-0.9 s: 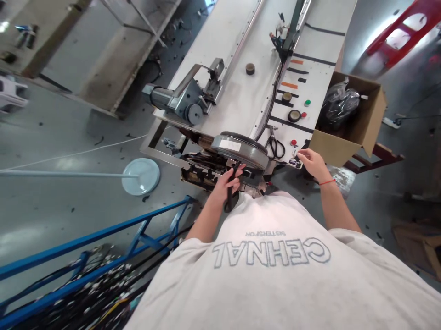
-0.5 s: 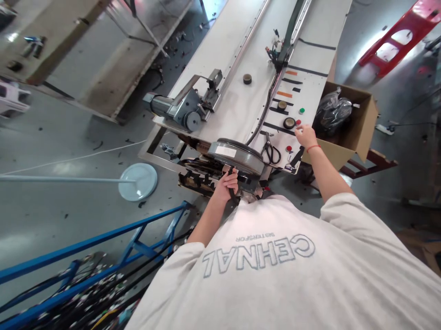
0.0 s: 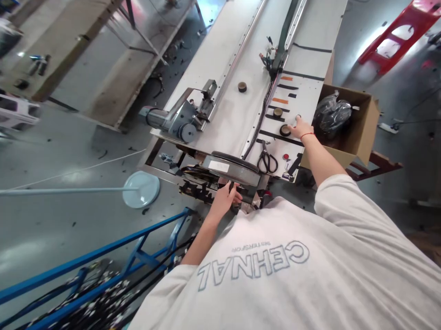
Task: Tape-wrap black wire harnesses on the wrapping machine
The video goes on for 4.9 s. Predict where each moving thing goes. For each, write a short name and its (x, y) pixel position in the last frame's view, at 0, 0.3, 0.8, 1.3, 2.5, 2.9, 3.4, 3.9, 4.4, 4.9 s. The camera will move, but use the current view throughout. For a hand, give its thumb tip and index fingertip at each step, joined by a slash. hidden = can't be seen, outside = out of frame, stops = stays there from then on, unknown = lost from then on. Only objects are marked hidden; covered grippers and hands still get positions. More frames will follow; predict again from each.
left hand: (238, 186)/(238, 190) (235, 185)/(236, 182) (230, 197)/(234, 211) (227, 190)/(229, 200) (233, 193)/(230, 195) (231, 207)/(231, 214) (228, 205)/(227, 213) (229, 205)/(229, 211) (234, 194)/(233, 198) (221, 214)/(223, 219)
right hand: (288, 127)/(297, 118) (287, 129)/(297, 117) (289, 128)/(298, 117) (271, 144)/(269, 133) (220, 186)/(215, 182) (287, 148)/(293, 144) (292, 147)/(306, 148) stops

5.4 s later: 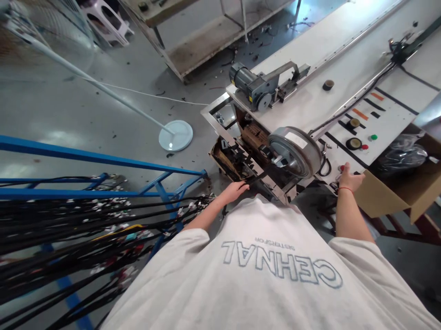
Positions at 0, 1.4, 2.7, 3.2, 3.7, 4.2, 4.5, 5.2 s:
black wire harness: (316, 131) (314, 133) (319, 137) (312, 140) (309, 142) stops
left hand: (252, 187)/(250, 193) (267, 177)/(266, 182) (289, 177)/(281, 152) (279, 176)/(276, 160) (277, 176)/(275, 164) stops

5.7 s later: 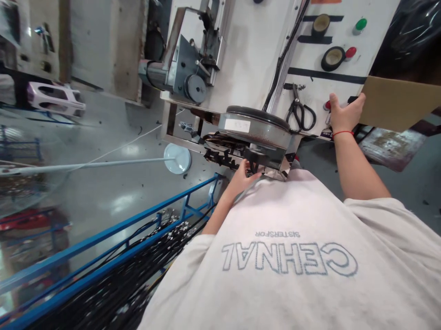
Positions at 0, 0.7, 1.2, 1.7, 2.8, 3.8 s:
black wire harness: (267, 99) (269, 93) (267, 92) (270, 90) (270, 88) (270, 86)
left hand: (259, 174)/(252, 162) (248, 176)/(247, 180) (245, 162)/(253, 169) (249, 161)/(256, 168) (248, 171)/(246, 177) (246, 178)/(243, 188)

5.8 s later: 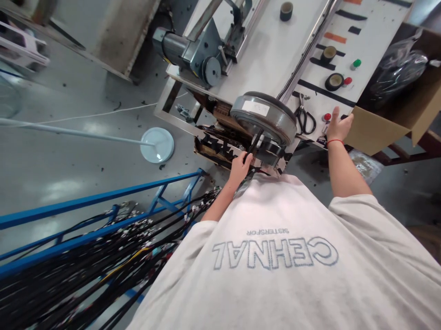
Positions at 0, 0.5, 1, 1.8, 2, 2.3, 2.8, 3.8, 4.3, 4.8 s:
black wire harness: (281, 93) (280, 90) (283, 92) (276, 89) (274, 89) (281, 93) (250, 152) (274, 106) (267, 97) hidden
black scissors: (304, 116) (304, 116) (304, 116) (304, 116) (304, 116) (304, 116) (304, 116) (293, 117) (266, 152) (308, 122)
left hand: (251, 155)/(249, 161) (244, 166)/(240, 172) (251, 173)/(248, 173) (246, 157)/(245, 161) (252, 151)/(250, 160) (244, 151)/(242, 161) (248, 149)/(249, 158) (250, 140)/(245, 143) (237, 133)/(232, 133) unknown
right hand: (336, 111)/(347, 111) (329, 113)/(348, 110) (329, 113)/(348, 111) (329, 113)/(346, 110) (330, 110)/(346, 110) (328, 112)/(346, 113) (276, 78)/(275, 87) (296, 134)/(297, 124) (255, 144)/(252, 174) (300, 129)/(308, 136)

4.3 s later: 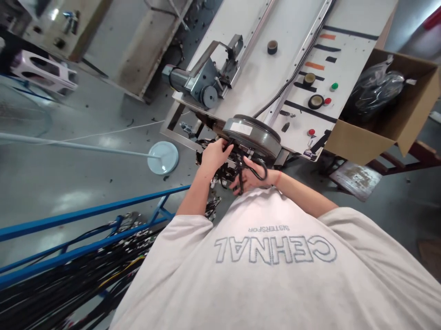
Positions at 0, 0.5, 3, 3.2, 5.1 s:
black wire harness: (258, 115) hidden (237, 177) (239, 169) outside
black scissors: (252, 165) (295, 136) (299, 132) stops
right hand: (243, 157)/(243, 184) (288, 142)/(297, 148) (205, 138)/(207, 160) (265, 64)/(273, 77) (121, 320)/(154, 286)

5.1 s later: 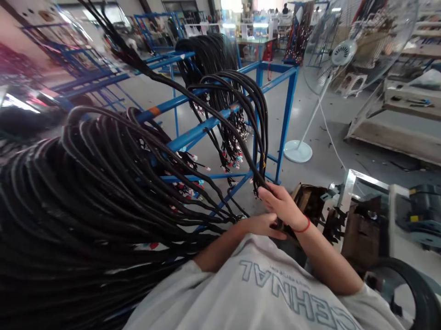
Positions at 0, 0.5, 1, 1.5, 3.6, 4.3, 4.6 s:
black wire harness with colored connectors: (224, 124) (258, 187) outside outside (347, 270) (343, 274) (339, 279)
right hand: (260, 189)/(264, 200) (284, 259)/(290, 259) outside outside unknown

